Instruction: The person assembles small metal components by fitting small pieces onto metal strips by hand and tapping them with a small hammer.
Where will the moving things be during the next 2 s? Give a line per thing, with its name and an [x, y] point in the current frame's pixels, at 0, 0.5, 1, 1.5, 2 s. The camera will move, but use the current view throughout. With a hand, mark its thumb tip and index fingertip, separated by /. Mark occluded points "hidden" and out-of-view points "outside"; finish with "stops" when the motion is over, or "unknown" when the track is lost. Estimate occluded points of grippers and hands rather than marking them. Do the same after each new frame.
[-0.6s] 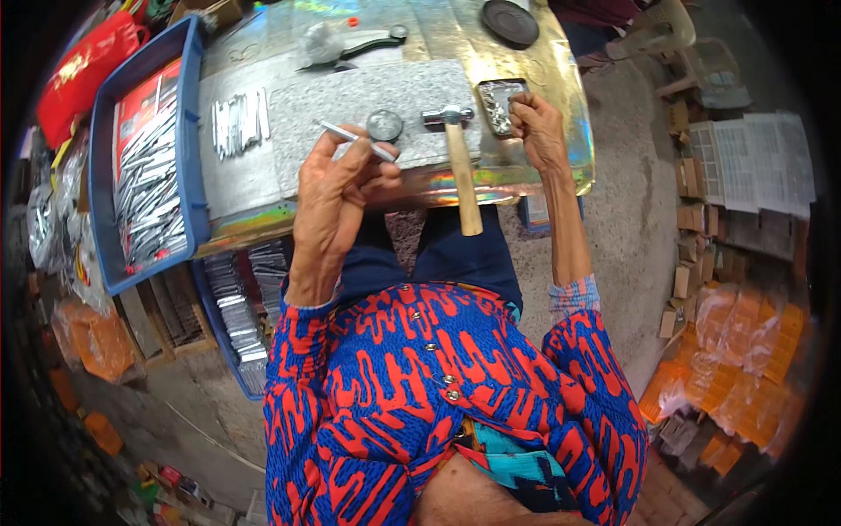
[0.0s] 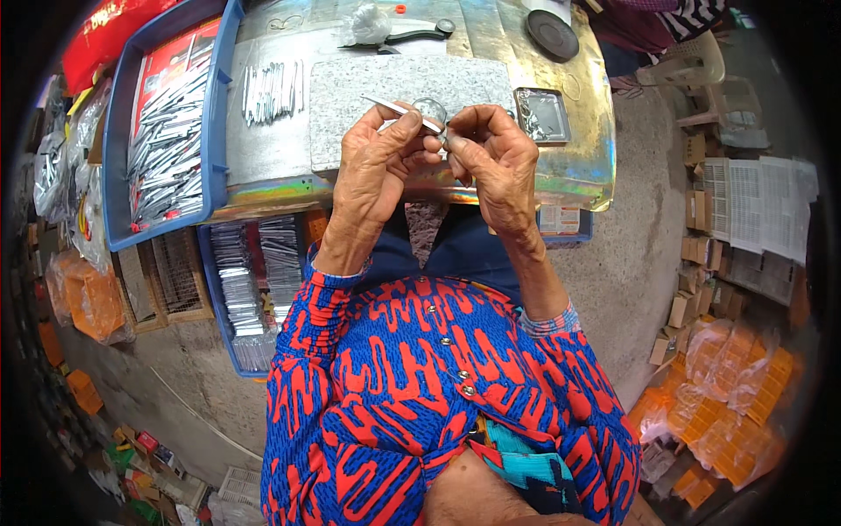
thin silver metal strip: [402, 113] [398, 116] [392, 115] [394, 113] [398, 74]
left hand: [407, 115]/[411, 111] [415, 120]/[410, 116] [419, 122]/[406, 117] [421, 122]/[414, 115] [415, 83]/[419, 86]
right hand: [453, 136]/[452, 127] [453, 138]/[451, 127] [450, 147]/[447, 130] [452, 142]/[453, 129] [462, 126]/[457, 105]

